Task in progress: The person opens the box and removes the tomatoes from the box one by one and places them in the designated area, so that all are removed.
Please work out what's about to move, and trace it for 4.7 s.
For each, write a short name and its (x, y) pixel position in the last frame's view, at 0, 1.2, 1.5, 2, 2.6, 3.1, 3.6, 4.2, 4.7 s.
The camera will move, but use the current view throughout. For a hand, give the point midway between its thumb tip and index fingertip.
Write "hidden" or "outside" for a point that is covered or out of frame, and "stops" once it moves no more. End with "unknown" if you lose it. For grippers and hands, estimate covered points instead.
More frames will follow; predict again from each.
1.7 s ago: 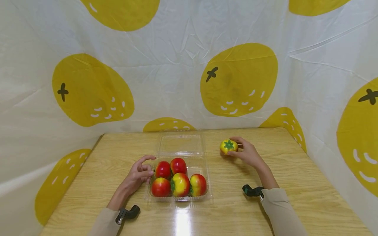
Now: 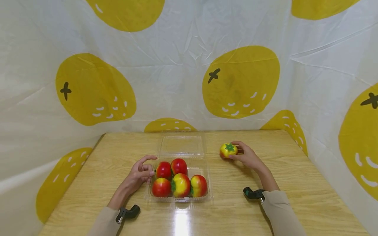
right hand: (234, 149) (235, 149) (235, 149) (237, 148) (241, 140) (234, 138) (221, 146) (206, 160) (199, 171)

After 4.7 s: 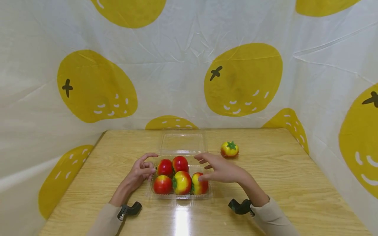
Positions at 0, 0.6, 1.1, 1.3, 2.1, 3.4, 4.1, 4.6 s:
red and yellow tomato: (200, 184) (200, 184) (200, 184) (200, 184) (200, 182) (204, 172) (209, 167) (212, 165)
right hand: (200, 169) (197, 177) (196, 181) (197, 183) (197, 181) (203, 173) (210, 168) (214, 165)

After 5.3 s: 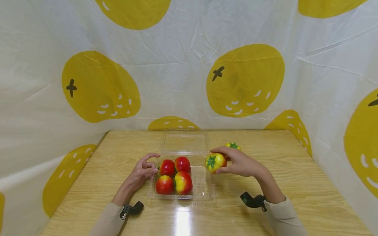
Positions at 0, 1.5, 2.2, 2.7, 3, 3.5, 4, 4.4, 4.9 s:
red and yellow tomato: (216, 163) (230, 153) (236, 149) (241, 147) (244, 146) (248, 144) (251, 143) stops
right hand: (217, 163) (232, 152) (238, 148) (244, 146) (246, 145) (251, 142) (254, 141) stops

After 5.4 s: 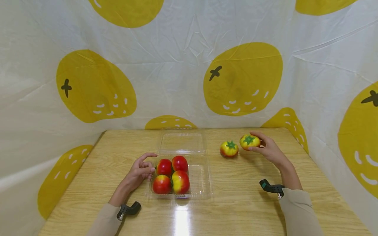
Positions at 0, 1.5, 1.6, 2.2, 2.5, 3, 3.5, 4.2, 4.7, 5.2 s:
red and yellow tomato: (250, 142) (248, 148) stops

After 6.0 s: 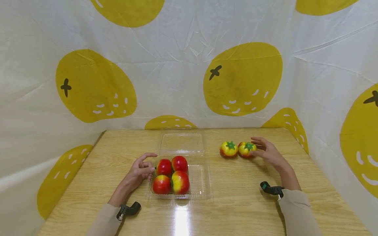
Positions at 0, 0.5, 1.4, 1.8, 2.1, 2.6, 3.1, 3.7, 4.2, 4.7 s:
right hand: (255, 145) (258, 142) (252, 138) (246, 138) (239, 140) (229, 144) (214, 151) (191, 154) (183, 160) (180, 163)

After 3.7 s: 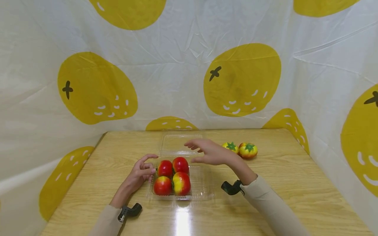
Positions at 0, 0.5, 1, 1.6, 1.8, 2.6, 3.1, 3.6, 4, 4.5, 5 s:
right hand: (192, 154) (184, 160) (181, 164) (181, 164) (181, 165) (182, 164) (182, 163) (183, 165) (183, 164) (183, 163) (183, 161)

